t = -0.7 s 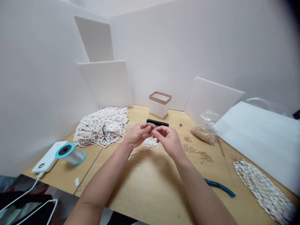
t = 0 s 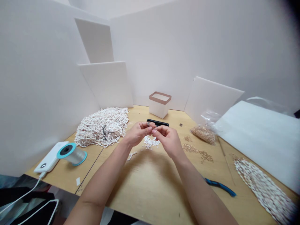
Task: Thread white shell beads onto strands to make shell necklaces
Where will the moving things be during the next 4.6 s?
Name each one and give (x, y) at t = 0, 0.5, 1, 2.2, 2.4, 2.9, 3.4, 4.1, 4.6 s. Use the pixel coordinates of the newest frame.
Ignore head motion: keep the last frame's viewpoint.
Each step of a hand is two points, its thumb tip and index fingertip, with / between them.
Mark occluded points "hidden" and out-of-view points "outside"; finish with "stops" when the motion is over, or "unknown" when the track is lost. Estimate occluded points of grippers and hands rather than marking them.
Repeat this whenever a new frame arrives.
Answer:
partly strung white shell bead strand: (131, 156) (130, 156) (129, 156) (130, 157) (131, 156) (123, 152) (122, 152) (134, 154) (135, 153)

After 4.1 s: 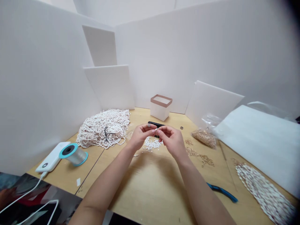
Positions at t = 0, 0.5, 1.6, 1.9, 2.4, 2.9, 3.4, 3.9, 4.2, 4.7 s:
partly strung white shell bead strand: (135, 156) (137, 155) (136, 155) (133, 157) (133, 157) (132, 158) (131, 158) (127, 160) (128, 160) (130, 158)
left hand: (156, 131)/(156, 128) (154, 129)/(153, 127) (155, 131)/(155, 130) (154, 132)/(153, 128) (154, 132)/(153, 127) (154, 133)/(153, 127) (155, 131)/(154, 125) (147, 120)/(144, 114) (144, 118)/(141, 110) (156, 129)/(156, 122)
right hand: (157, 130)/(157, 132) (156, 130)/(156, 133) (156, 132)/(159, 132) (156, 132)/(160, 131) (156, 133)/(159, 131) (156, 132)/(160, 130) (155, 132)/(157, 130) (142, 144)/(142, 144) (136, 152)/(136, 151) (156, 131)/(156, 128)

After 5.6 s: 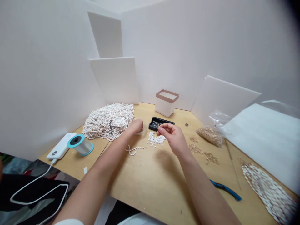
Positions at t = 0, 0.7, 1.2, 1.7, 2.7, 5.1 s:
partly strung white shell bead strand: (133, 150) (134, 150) (134, 150) (140, 148) (143, 148) (129, 146)
left hand: (142, 129)/(142, 128) (143, 129)/(143, 128) (146, 121)/(146, 122) (157, 124)/(159, 124) (159, 124)/(161, 124) (159, 136)/(158, 136)

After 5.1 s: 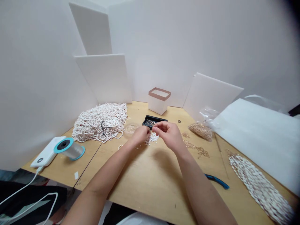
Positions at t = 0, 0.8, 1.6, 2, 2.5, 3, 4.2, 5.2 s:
partly strung white shell bead strand: (120, 147) (137, 146) (131, 147) (130, 146) (131, 146) (131, 145) (129, 147) (128, 148)
left hand: (152, 134)/(151, 135) (153, 122)/(154, 123) (152, 125)/(153, 124) (152, 125)/(152, 124) (151, 124)/(152, 124) (152, 124)/(153, 123) (150, 125)/(149, 126) (147, 125)/(150, 125)
right hand: (153, 129)/(153, 129) (153, 126)/(153, 128) (152, 125)/(152, 128) (152, 127)/(153, 127) (151, 126)/(157, 124) (153, 125)/(157, 123) (149, 126)/(149, 126) (148, 128)/(148, 129)

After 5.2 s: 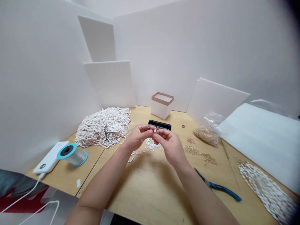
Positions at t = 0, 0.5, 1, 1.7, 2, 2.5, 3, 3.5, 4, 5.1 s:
partly strung white shell bead strand: (134, 155) (133, 156) (135, 156) (134, 157) (133, 156) (133, 157) (131, 161) (132, 160) (121, 162) (127, 161)
left hand: (153, 132)/(155, 131) (153, 133)/(153, 132) (152, 133)/(152, 132) (152, 134)/(152, 133) (152, 134)/(152, 134) (151, 136)/(151, 135) (150, 139)/(151, 140) (151, 141)/(152, 142) (133, 141)/(131, 143) (124, 163)/(120, 164)
right hand: (154, 134)/(154, 135) (154, 135)/(154, 137) (152, 136)/(153, 136) (152, 136)/(153, 138) (152, 137)/(152, 138) (151, 137)/(152, 138) (152, 139)/(150, 136) (155, 133)/(155, 136) (154, 111)/(158, 114) (193, 151)/(195, 146)

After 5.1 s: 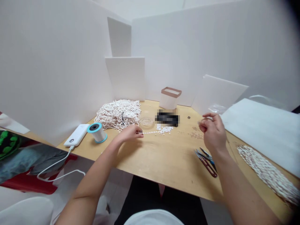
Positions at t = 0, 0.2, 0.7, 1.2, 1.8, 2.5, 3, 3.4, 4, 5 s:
partly strung white shell bead strand: (147, 133) (150, 144) (145, 139) (153, 139) (151, 140) (155, 140) stops
left hand: (142, 137)/(139, 138) (145, 142)/(145, 143) (148, 121)/(149, 122) (151, 120)/(151, 120) (151, 121)/(151, 120) (167, 110)/(166, 113) (170, 115)/(171, 119) stops
right hand: (203, 121)/(205, 117) (191, 128)/(190, 126) (187, 131)/(188, 131) (184, 133)/(185, 136) (181, 134)/(181, 136) (178, 126)/(177, 127) (171, 118)/(169, 119) (173, 116)/(172, 118) stops

